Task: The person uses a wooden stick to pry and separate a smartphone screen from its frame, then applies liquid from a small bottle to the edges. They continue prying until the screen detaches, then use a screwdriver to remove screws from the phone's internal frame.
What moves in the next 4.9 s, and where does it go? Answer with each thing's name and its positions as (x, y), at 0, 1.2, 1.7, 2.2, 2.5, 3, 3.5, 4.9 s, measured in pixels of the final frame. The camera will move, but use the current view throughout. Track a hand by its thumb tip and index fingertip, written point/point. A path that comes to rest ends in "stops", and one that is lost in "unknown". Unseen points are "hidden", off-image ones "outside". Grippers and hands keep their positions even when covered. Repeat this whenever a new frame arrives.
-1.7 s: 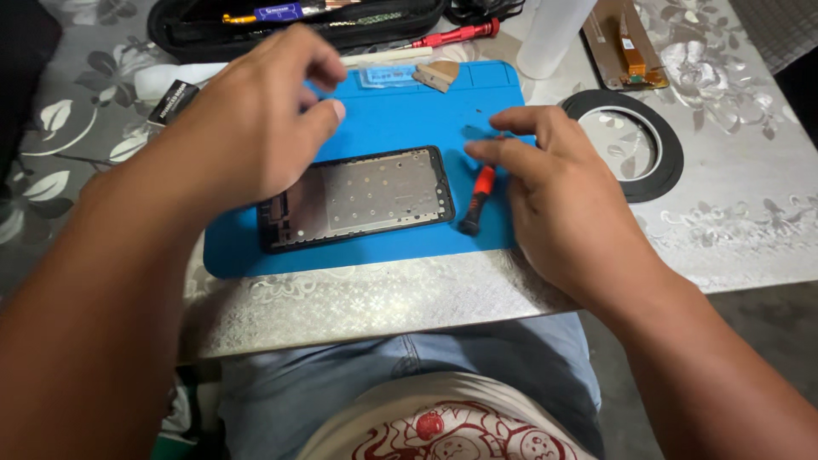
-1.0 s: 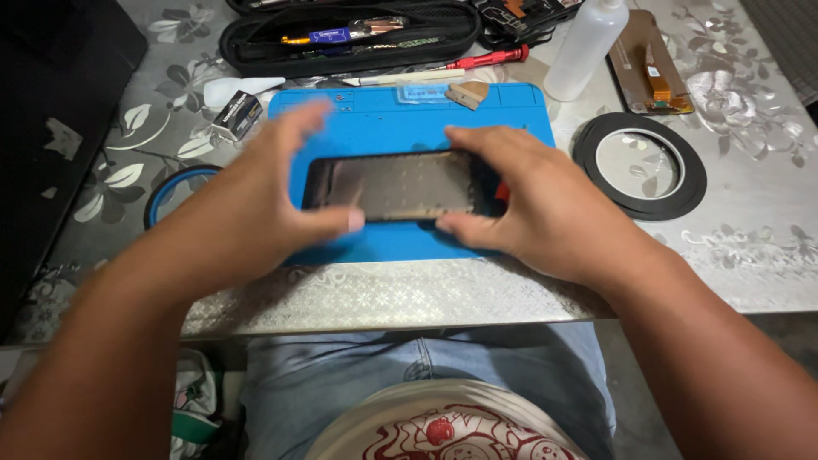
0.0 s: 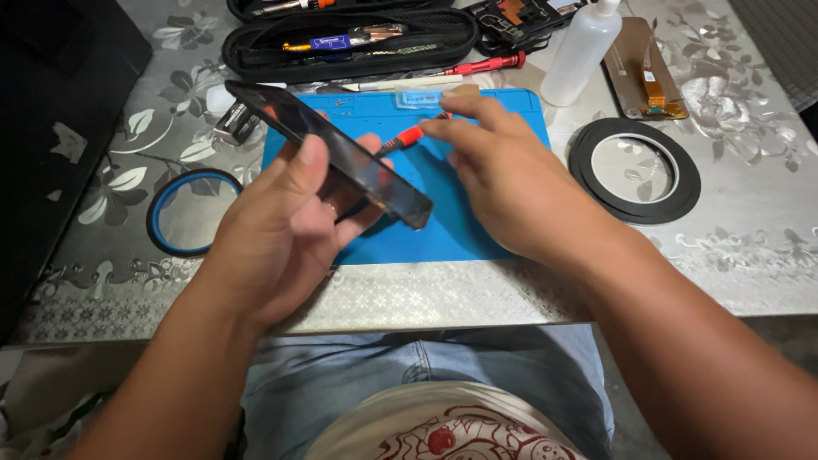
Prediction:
black phone frame with silver plate: (332, 153) (384, 109) (381, 106) (388, 114) (395, 116) (395, 118) stops
orange and black screwdriver: (412, 135) (515, 168) (490, 207) (528, 140) (506, 162) (498, 159) (485, 162) (490, 165)
left hand: (310, 140)/(347, 131) (311, 86)/(412, 89) (310, 89)/(404, 86) (320, 91)/(406, 94) (326, 94)/(413, 97) (323, 87)/(414, 94) (324, 90)/(411, 95) (327, 91)/(408, 98)
right hand: (451, 155)/(427, 124) (517, 192)/(502, 145) (488, 212)/(476, 150) (497, 155)/(485, 141) (468, 177)/(526, 110) (464, 170)/(533, 109) (453, 171)/(522, 116) (462, 171)/(521, 126)

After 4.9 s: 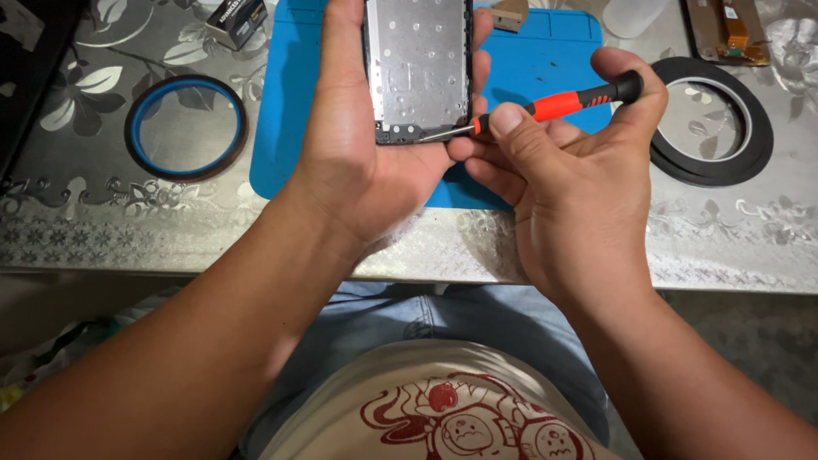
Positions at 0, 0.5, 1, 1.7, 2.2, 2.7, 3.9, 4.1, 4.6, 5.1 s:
black phone frame with silver plate: (418, 37) (419, 37) (416, 23) (418, 144) (418, 142) (437, 95) (438, 29) (436, 31) stops
orange and black screwdriver: (543, 109) (537, 107) (587, 87) (553, 108) (584, 76) (579, 63) (556, 121) (563, 121) (564, 124) (554, 123)
left hand: outside/(454, 5) outside/(454, 8) outside/(442, 2) (426, 61)/(408, 115) (395, 105)/(412, 92) (408, 68)/(420, 46) outside outside outside outside
right hand: (512, 113)/(590, 60) (505, 115)/(582, 62) (564, 89)/(658, 8) (560, 131)/(553, 83) (577, 101)/(569, 70) (569, 96)/(544, 87) (539, 127)/(612, 74) (546, 125)/(622, 76) (548, 129)/(621, 80) (538, 125)/(607, 80)

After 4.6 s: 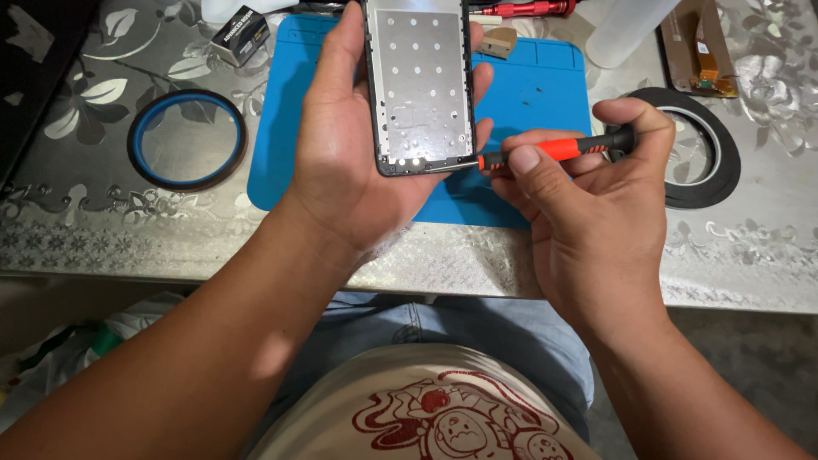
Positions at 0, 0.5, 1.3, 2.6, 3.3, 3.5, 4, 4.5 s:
black phone frame with silver plate: (419, 61) (418, 62) (418, 63) (412, 65) (413, 65) (414, 65) (430, 71) (434, 72)
left hand: (343, 11)/(444, 11) (343, 14)/(442, 15) (347, 12)/(447, 15) (344, 16)/(440, 21) (345, 9)/(439, 20) (340, 11)/(442, 24) (353, 21)/(446, 36) (355, 24)/(449, 36)

